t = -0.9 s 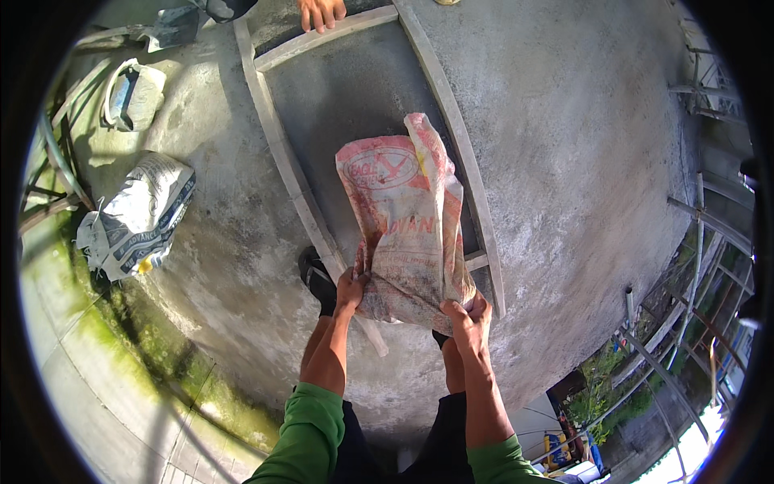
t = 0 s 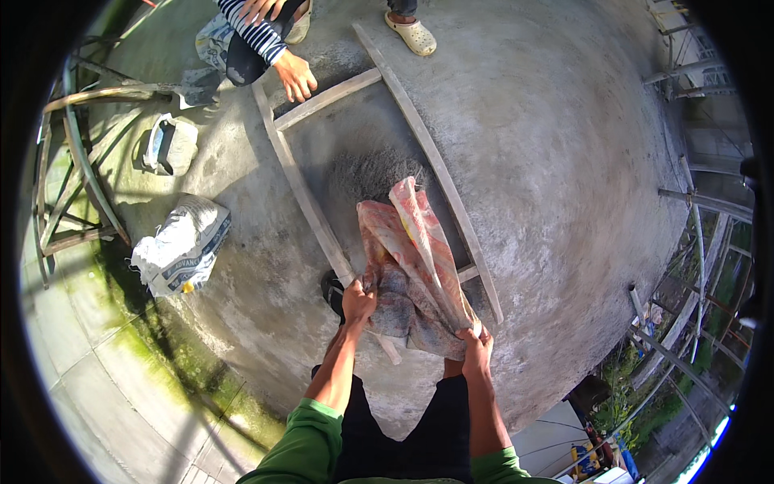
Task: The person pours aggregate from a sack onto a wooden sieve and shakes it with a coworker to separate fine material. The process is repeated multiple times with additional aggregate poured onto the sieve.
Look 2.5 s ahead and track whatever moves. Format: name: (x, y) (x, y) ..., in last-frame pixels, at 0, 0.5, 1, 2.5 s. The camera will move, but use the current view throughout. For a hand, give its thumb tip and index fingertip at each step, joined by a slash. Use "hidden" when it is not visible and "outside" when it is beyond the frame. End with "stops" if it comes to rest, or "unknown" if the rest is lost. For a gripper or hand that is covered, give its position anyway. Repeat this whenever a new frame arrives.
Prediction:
red and white woven sack: (411, 272) (396, 280) (402, 275) (411, 315)
left hand: (374, 286)/(365, 282) (362, 310)/(354, 305) (371, 245)/(337, 235) (378, 313)/(376, 308)
right hand: (461, 333)/(462, 319) (418, 355)/(419, 351) (429, 279)/(460, 264) (451, 330)/(454, 325)

